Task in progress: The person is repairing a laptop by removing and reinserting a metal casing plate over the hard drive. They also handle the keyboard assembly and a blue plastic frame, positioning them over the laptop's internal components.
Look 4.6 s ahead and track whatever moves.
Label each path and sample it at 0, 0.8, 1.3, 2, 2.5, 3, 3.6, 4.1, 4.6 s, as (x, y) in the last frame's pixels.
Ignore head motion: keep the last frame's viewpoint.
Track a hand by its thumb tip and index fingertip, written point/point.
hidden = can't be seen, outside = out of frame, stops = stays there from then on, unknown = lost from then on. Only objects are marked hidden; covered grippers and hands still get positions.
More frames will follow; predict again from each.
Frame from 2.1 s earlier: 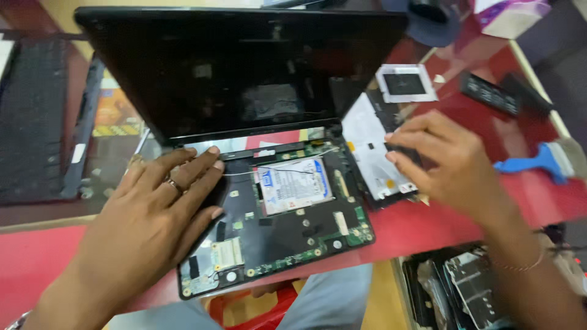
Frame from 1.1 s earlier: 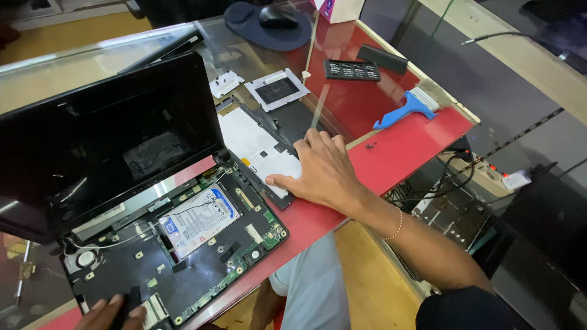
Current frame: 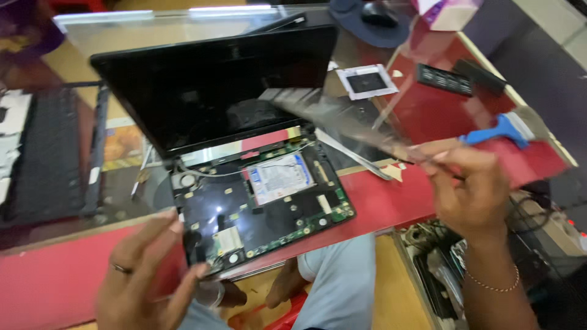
silver metal keyboard support plate: (344, 126) (234, 187) (228, 184) (220, 191) (238, 144) (243, 165) (250, 187) stops
left hand: (208, 268)/(180, 231) (145, 251)/(123, 207) (139, 249)/(110, 210) (78, 248)/(122, 196) (139, 162)/(143, 175) (171, 169)/(173, 189) (191, 227)/(177, 203) (221, 249)/(179, 204) (214, 246)/(177, 206)
right hand: (428, 167)/(449, 162) (299, 189)/(306, 202) (299, 187)/(302, 200) (334, 173)/(336, 174) (319, 164)/(327, 101) (312, 212)/(281, 148) (310, 221)/(276, 178) (326, 225)/(287, 181) (326, 228)/(293, 188)

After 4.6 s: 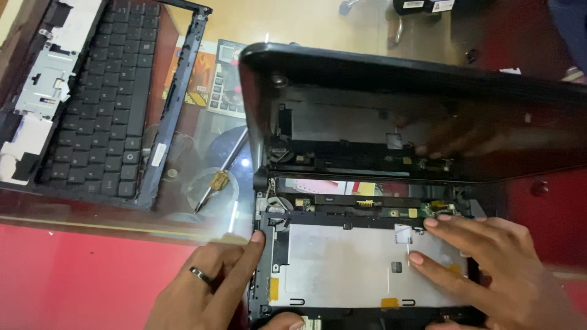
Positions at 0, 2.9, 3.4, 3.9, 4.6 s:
silver metal keyboard support plate: (365, 266) (368, 255) (343, 260) (360, 255) outside
right hand: outside/(412, 263) (478, 313)/(488, 291) (461, 313)/(467, 287) (433, 316)/(447, 268) outside

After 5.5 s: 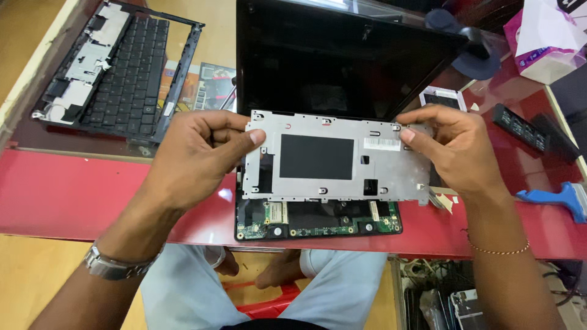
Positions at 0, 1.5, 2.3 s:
silver metal keyboard support plate: (338, 158) (341, 133) (311, 172)
left hand: (263, 137)/(263, 147) (254, 155)/(248, 139) (240, 209)/(246, 194)
right hand: (404, 135)/(400, 126) (444, 136)/(462, 137) (371, 217)/(371, 192)

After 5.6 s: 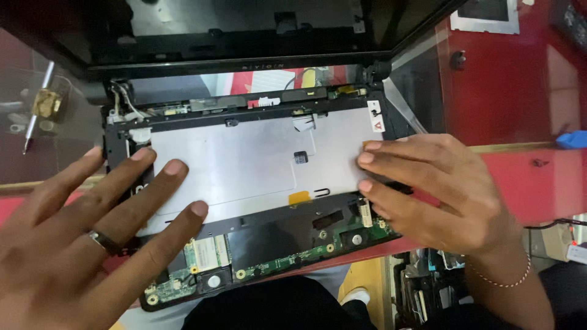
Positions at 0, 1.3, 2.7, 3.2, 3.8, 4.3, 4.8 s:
left hand: (184, 272)/(202, 209) (182, 252)/(199, 216) unknown
right hand: (367, 198)/(365, 191) (365, 202)/(361, 191) (363, 216)/(375, 169) (368, 227)/(376, 180) (366, 213)/(374, 170) (374, 217)/(386, 161) (412, 208)/(404, 170)

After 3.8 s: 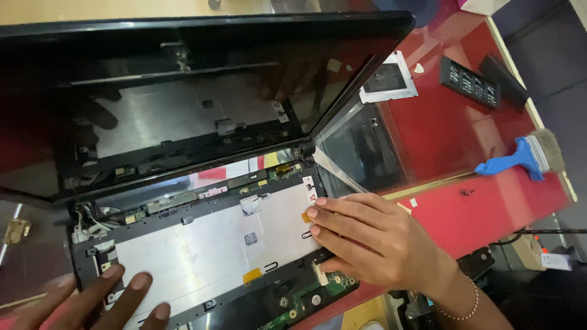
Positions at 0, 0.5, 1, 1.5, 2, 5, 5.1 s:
silver metal keyboard support plate: (206, 251) (208, 257) (206, 257) (212, 265) (214, 259) (219, 274) (219, 274)
left hand: outside/(162, 298) (154, 323)/(158, 294) outside/(147, 310) outside/(142, 313) outside/(154, 314) outside/(151, 319) outside/(156, 317)
right hand: (314, 273)/(311, 234) (319, 276)/(319, 224) (349, 262)/(334, 230) (355, 259)/(341, 237) (344, 263)/(336, 241) (351, 281)/(349, 259) (349, 282)/(350, 261)

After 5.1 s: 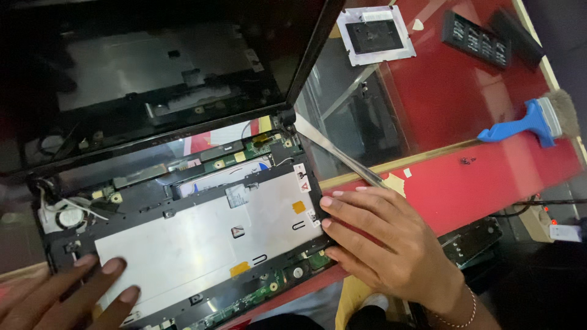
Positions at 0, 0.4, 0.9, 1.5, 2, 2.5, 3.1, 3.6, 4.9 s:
silver metal keyboard support plate: (194, 246) (213, 254) (189, 240) (202, 249) (203, 245) (201, 237) (201, 233) (202, 235) (188, 234)
left hand: outside/(138, 289) outside/(136, 300) (35, 251)/(50, 242) (126, 273)/(89, 222) outside/(93, 258) outside/(96, 241) outside/(43, 259) outside/(45, 282) outside/(61, 287)
right hand: (325, 251)/(325, 229) (352, 268)/(348, 260) (334, 253)/(352, 145) (309, 243)/(301, 182) (311, 243)/(318, 203) (313, 239)/(320, 215) (322, 236)/(326, 212) (328, 228)/(329, 208) (317, 233)/(304, 216)

